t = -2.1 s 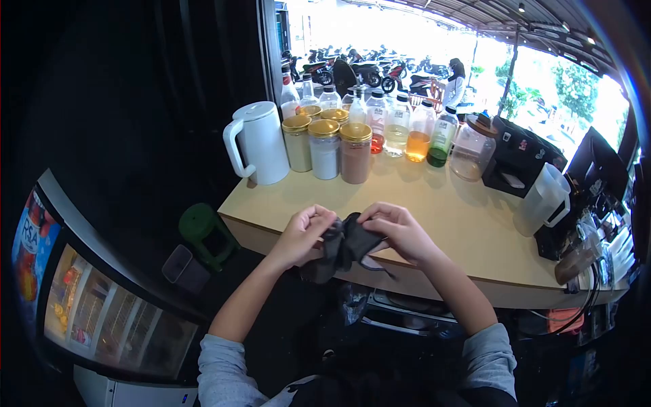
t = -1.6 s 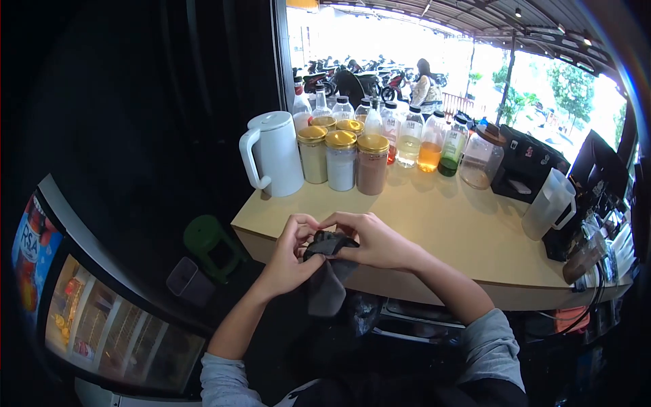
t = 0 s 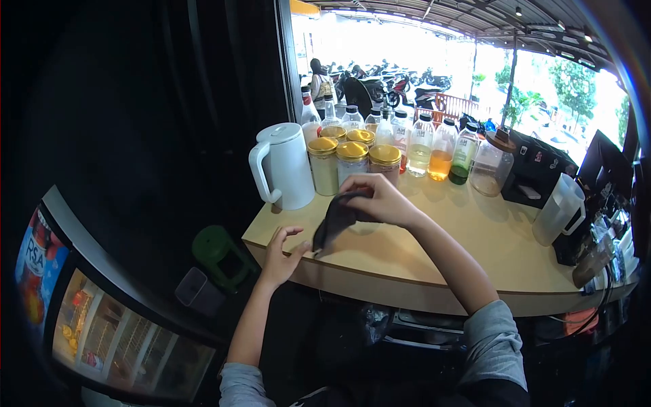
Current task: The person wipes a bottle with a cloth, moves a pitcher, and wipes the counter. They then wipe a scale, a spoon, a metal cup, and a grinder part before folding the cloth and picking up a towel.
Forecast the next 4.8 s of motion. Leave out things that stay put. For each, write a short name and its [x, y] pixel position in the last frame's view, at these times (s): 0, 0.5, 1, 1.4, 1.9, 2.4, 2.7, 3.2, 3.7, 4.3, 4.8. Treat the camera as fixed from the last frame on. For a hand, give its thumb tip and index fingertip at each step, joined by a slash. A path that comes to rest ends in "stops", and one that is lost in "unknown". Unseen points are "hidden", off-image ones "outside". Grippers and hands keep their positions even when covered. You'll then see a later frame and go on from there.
dark gray cloth: [338, 217] [334, 273] [360, 267] [357, 270] [366, 276] [306, 224] [339, 217] [323, 217] [466, 245] [486, 218] [468, 251]
left hand: [303, 239]/[299, 229] [329, 230]/[342, 236] [339, 227]/[347, 227] [342, 235]/[343, 238] [359, 246]/[358, 235] [280, 184]/[277, 177] [341, 225]/[339, 205] [317, 234]/[312, 221] [381, 225]/[376, 215] [443, 238]/[440, 226] [482, 242]/[481, 231]
right hand: [344, 202]/[341, 200] [352, 236]/[344, 231] [362, 243]/[359, 241] [369, 229]/[364, 228] [370, 246]/[370, 231] [335, 185]/[328, 170] [361, 184]/[358, 176] [307, 239]/[314, 215] [447, 247]/[465, 228] [475, 219]/[484, 205] [456, 274]/[457, 249]

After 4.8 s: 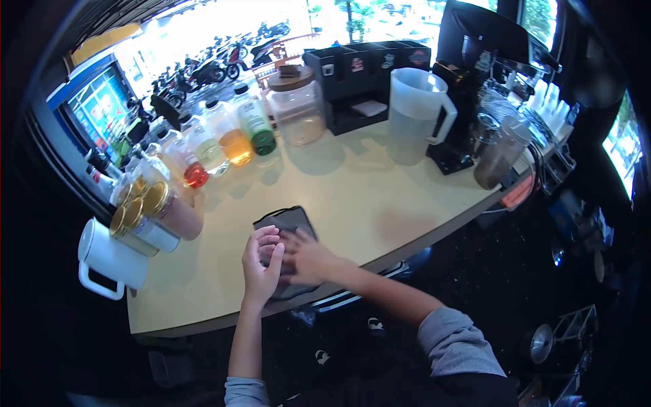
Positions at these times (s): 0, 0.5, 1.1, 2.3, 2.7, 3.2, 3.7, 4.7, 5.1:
dark gray cloth: [289, 244] [448, 197] [484, 220] [245, 238] [252, 188] [271, 183] [215, 210] [342, 184] [395, 142]
translucent plastic pitcher: [415, 117] [415, 117] [406, 108] [144, 247] [151, 246] [151, 247] [151, 247] [159, 252] [159, 252]
left hand: [280, 244]/[273, 229] [426, 178]/[419, 160] [422, 107]/[416, 112] [110, 281]/[126, 296] [116, 281]/[131, 293] [115, 282]/[131, 291] [117, 282]/[133, 291] [325, 202]/[309, 187] [323, 196]/[311, 188]
right hand: [284, 282]/[275, 249] [444, 209]/[441, 189] [500, 212]/[496, 203] [231, 265]/[231, 236] [241, 205]/[243, 184] [254, 199]/[258, 179] [206, 230]/[201, 216] [339, 213]/[328, 191] [375, 153]/[386, 137]

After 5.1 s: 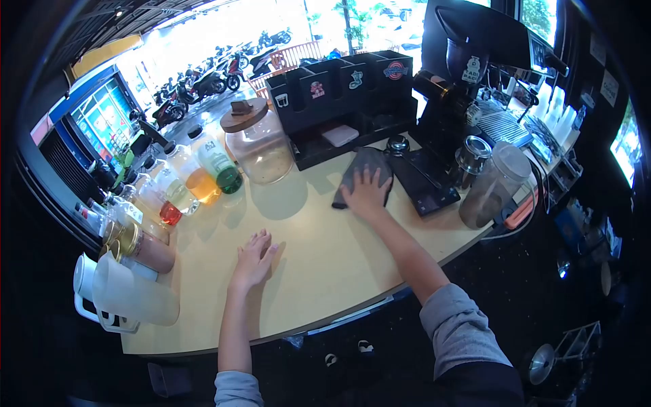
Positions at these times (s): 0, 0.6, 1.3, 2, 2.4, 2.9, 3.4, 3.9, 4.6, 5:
dark gray cloth: [364, 177] [386, 222] [349, 268] [493, 271] [516, 294] [523, 300] [537, 289] [490, 285] [396, 243] [392, 240]
left hand: [275, 248]/[267, 236] [278, 251]/[267, 237] [289, 267]/[283, 244] [457, 265]/[459, 248] [518, 289]/[520, 273] [550, 295]/[548, 282] [520, 275]/[519, 268] [490, 271]/[485, 263] [398, 287]/[401, 262] [410, 280]/[407, 255]
right hand: [340, 191]/[355, 171] [371, 245]/[377, 218] [361, 301]/[353, 280] [504, 261]/[496, 253] [537, 286]/[526, 277] [538, 298]/[546, 283] [557, 306]/[555, 305] [511, 288]/[513, 280] [471, 241]/[489, 218] [480, 211]/[508, 186]

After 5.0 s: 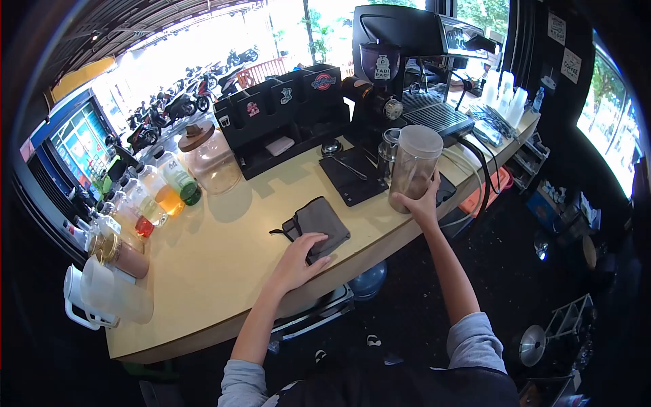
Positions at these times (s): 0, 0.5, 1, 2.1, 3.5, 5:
tall clear lidded container of brown powder: [414, 169] [388, 172] [184, 218] [161, 223] stops
shiny metal cup with filter lid: [390, 153] [390, 153] [390, 153] [390, 153] [274, 184] [198, 204]
left hand: [328, 259]/[324, 237] [356, 248]/[332, 210] [220, 248]/[190, 234] [272, 202]/[258, 183] [296, 209]/[267, 181] [284, 202]/[275, 188]
right hand: [398, 193]/[430, 167] [374, 211]/[396, 169] [245, 261]/[244, 215] [354, 188]/[350, 185] [300, 175]/[299, 184] [350, 173]/[352, 167]

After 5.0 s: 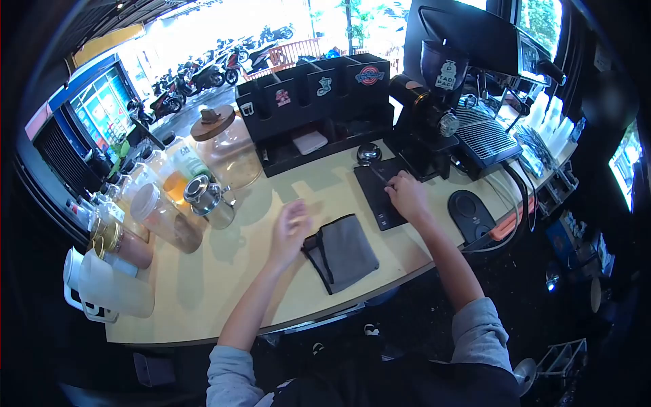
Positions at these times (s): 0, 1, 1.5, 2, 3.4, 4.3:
dark gray cloth: [343, 252] [343, 252] [343, 252] [343, 252] [218, 298] [284, 241]
long metal spoon: [379, 176] [448, 160] [334, 199] [235, 281] [160, 334] [215, 297]
black digital scale: [384, 194] [389, 149] [304, 211] [247, 249] [159, 305] [232, 267]
left hand: [310, 219]/[300, 200] [384, 168]/[367, 153] [290, 211]/[288, 208] [227, 250]/[227, 246] [144, 314]/[150, 310] [210, 267]/[213, 261]
right hand: [389, 191]/[392, 185] [439, 178]/[429, 177] [357, 216]/[343, 197] [299, 259]/[295, 237] [203, 295]/[210, 269] [273, 245]/[266, 222]

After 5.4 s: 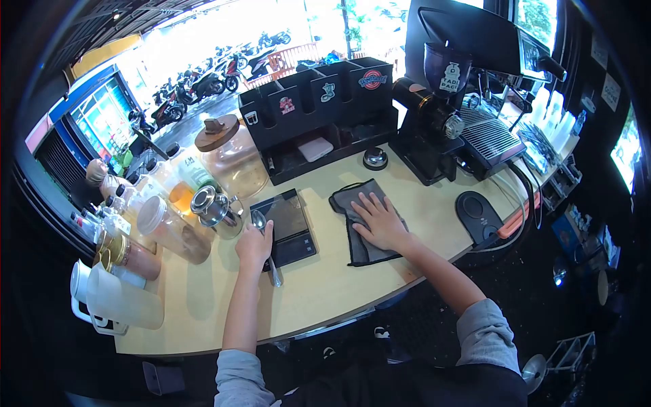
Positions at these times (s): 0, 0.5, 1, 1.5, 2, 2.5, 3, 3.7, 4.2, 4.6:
dark gray cloth: [368, 222] [367, 223] [367, 223] [367, 223] [367, 223] [367, 223] [367, 223] [367, 223] [326, 195] [370, 187]
long metal spoon: [267, 249] [269, 289] [269, 289] [269, 289] [269, 289] [269, 289] [276, 278] [266, 226] stops
round black and silver coffee tamper: [375, 159] [375, 157] [365, 157] [290, 155] [283, 167] [282, 162] stops
left hand: [271, 222]/[253, 232] [284, 214]/[257, 196] [282, 211]/[266, 195] [280, 210]/[266, 195] [281, 210]/[266, 195] [263, 208]/[256, 195] [253, 216]/[244, 204] [265, 242]/[255, 226] [326, 222]/[320, 201] [357, 213]/[353, 192]
right hand: [357, 226]/[356, 202] [372, 167]/[386, 145] [361, 169]/[374, 149] [285, 168]/[297, 149] [280, 173]/[291, 152] [274, 254]/[287, 254] [271, 282]/[283, 287] [311, 236]/[308, 219] [316, 215]/[309, 197] [352, 198]/[352, 181]

